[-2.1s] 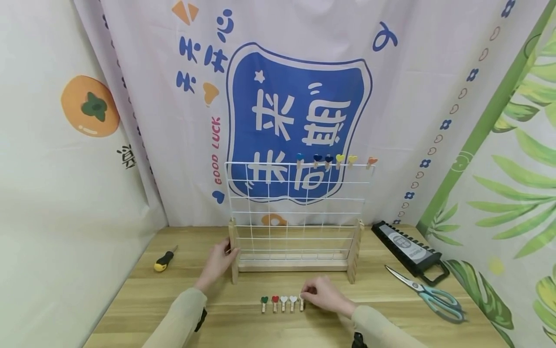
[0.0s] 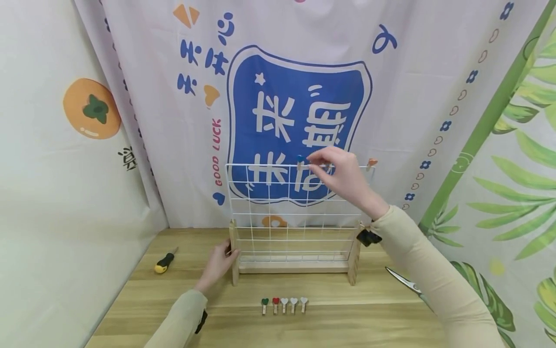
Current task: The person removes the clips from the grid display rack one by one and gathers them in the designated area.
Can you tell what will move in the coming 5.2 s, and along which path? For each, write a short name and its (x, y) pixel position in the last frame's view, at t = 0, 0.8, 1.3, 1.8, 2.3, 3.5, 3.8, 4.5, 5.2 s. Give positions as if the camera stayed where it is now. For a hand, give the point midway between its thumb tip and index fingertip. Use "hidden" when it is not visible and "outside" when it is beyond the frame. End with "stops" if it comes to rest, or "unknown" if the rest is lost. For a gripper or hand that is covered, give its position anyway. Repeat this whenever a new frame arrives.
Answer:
light blue heart clip: (300, 161) (300, 163) (300, 163) (302, 163) (311, 215) (314, 300) stops
right hand: (301, 165) (292, 159) (292, 160) (297, 161) (303, 214) (305, 293) (304, 296) (304, 296) (307, 230)

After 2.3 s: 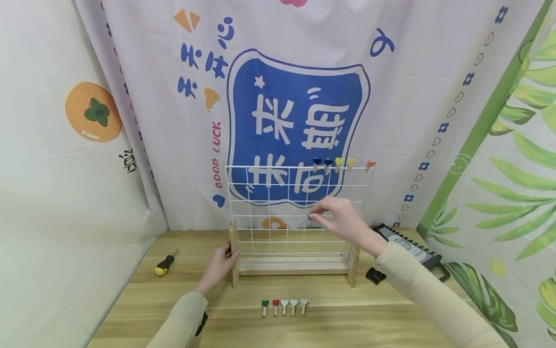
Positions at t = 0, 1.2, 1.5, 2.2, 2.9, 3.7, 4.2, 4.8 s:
light blue heart clip: (310, 217) (314, 301) stops
right hand: (302, 215) (305, 294) (304, 298) (304, 297) (307, 232) (311, 158) stops

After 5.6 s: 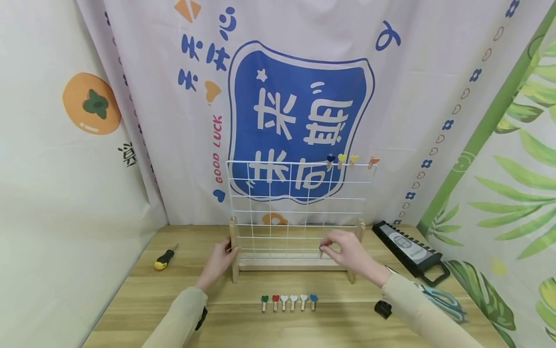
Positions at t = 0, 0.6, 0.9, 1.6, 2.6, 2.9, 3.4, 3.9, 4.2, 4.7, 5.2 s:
dark blue heart clip: (321, 251) (323, 293) (322, 298) stops
dark blue heart clip: (330, 160) (330, 160) (330, 160) (330, 160) (330, 160) (330, 160) (330, 161) (330, 162) (329, 162) (337, 166) (336, 229)
right hand: (313, 247) (313, 285) (313, 291) (313, 290) (330, 170) (328, 157) (323, 158) (323, 158) (324, 158) (332, 165) (330, 225)

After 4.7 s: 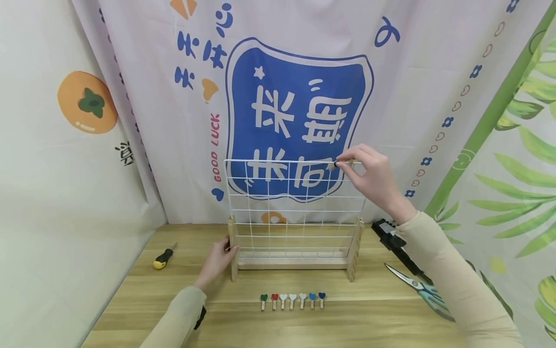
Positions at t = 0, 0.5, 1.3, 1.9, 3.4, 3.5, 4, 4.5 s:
dark blue heart clip: (335, 164) (335, 228) (330, 297) (330, 302) stops
yellow heart clip: (341, 159) (341, 159) (341, 159) (341, 159) (341, 161) (341, 161) (340, 161) (343, 170)
right hand: (330, 164) (329, 224) (321, 289) (321, 292) (335, 158) (334, 159) (332, 158) (338, 169)

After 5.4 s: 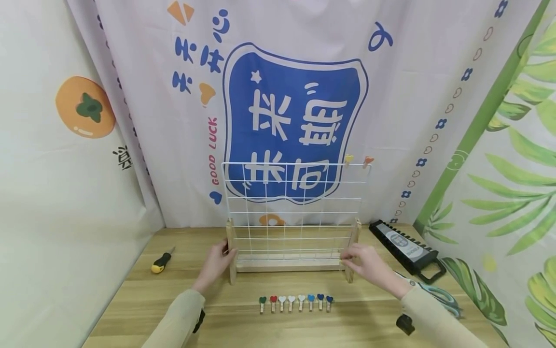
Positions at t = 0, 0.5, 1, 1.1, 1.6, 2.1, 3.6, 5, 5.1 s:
yellow heart clip: (341, 265) (339, 296) (337, 302) stops
yellow heart clip: (348, 160) (348, 160) (348, 160) (348, 160) (348, 160) (348, 160) (348, 161) (346, 222) (349, 237)
right hand: (333, 261) (331, 291) (329, 297) (329, 297) (329, 297) (330, 296) (340, 159) (339, 222) (340, 235)

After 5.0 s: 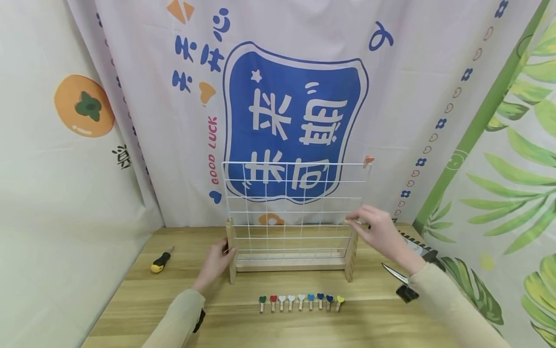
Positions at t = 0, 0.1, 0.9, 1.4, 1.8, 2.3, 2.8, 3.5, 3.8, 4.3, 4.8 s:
yellow heart clip: (347, 221) (349, 237) (350, 300) (348, 304) stops
orange heart clip: (367, 161) (367, 161) (367, 161) (367, 161) (367, 161) (367, 161) (367, 161) (366, 164) (367, 163) (371, 162) (368, 197)
right hand: (340, 221) (341, 234) (342, 295) (340, 299) (341, 278) (365, 189) (363, 155) (362, 162) (362, 161) (368, 159) (363, 194)

